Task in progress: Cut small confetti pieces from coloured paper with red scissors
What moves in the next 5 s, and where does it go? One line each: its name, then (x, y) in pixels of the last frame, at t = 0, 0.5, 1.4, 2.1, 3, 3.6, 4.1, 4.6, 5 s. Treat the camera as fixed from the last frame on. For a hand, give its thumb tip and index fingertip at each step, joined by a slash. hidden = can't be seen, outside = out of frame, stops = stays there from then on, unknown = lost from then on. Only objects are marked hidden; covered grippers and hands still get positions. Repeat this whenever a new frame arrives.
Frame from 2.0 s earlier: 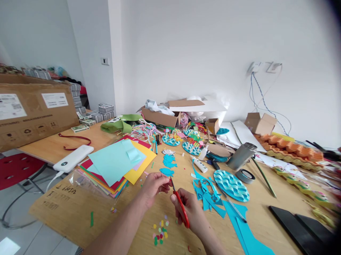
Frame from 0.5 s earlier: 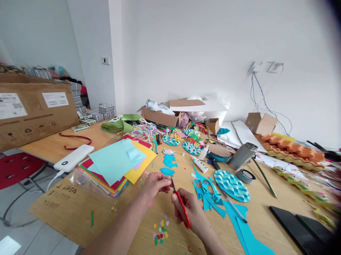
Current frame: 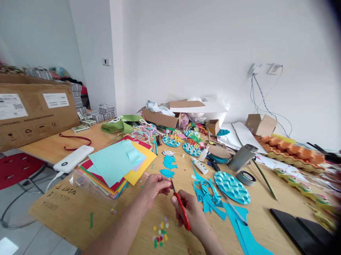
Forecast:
red-handled scissors: (181, 204) (181, 204) (181, 205) (180, 204) (181, 204) (194, 195) (189, 198) (183, 200) (179, 201)
left hand: (172, 183)/(171, 185) (173, 183)/(172, 186) (172, 183)/(171, 185) (172, 184)/(171, 184) (171, 183)/(171, 184) (167, 208)/(166, 210) unknown
right hand: (169, 197)/(177, 206) (169, 197)/(177, 206) (168, 198)/(177, 207) (168, 197)/(177, 207) (168, 198)/(178, 208) (184, 184)/(187, 196) (180, 190)/(183, 199) unknown

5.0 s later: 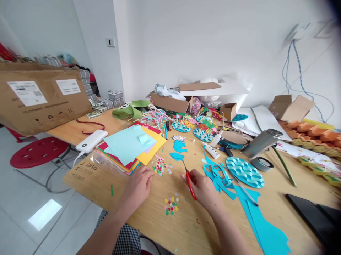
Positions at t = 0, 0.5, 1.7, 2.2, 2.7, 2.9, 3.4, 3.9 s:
red-handled scissors: (189, 181) (194, 178) (193, 178) (193, 178) (193, 178) (190, 179) (175, 170) (182, 170)
small lilac paper piece: hidden hidden hidden hidden hidden hidden (164, 168) (172, 169)
left hand: (149, 177)/(156, 176) (157, 173)/(160, 177) (160, 174)/(159, 177) (157, 169)/(158, 172) (158, 165)/(157, 169) (158, 165)/(157, 170) (161, 167)/(161, 171) (171, 167)/(170, 174)
right hand: (184, 176)/(189, 183) (187, 173)/(193, 179) (187, 173)/(194, 179) (186, 173)/(193, 179) (186, 173)/(190, 180) (181, 174)/(185, 180) (165, 170)/(171, 168) (173, 169)/(178, 168)

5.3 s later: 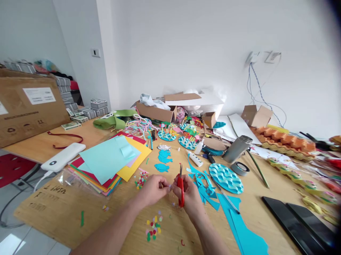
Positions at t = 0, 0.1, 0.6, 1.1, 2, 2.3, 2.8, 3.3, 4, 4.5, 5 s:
red-handled scissors: (181, 186) (180, 186) (180, 187) (173, 193) (171, 195) stops
small lilac paper piece: (169, 188) (169, 188) (169, 189) (168, 178) (166, 175) (165, 176) (165, 176) (165, 176) (164, 178) stops
left hand: (171, 189)/(169, 191) (170, 189)/(169, 190) (170, 188)/(168, 191) (167, 176)/(168, 177) (167, 174)/(167, 178) (166, 174)/(167, 177) (167, 175)/(166, 178) (166, 176)/(165, 178) (166, 177)/(165, 179) stops
right hand: (171, 184)/(177, 182) (172, 185)/(177, 183) (168, 185)/(175, 185) (165, 184)/(169, 193) (162, 189)/(168, 197) (162, 188)/(168, 196) (162, 190)/(168, 198) (161, 189)/(168, 197) (161, 190)/(170, 199) stops

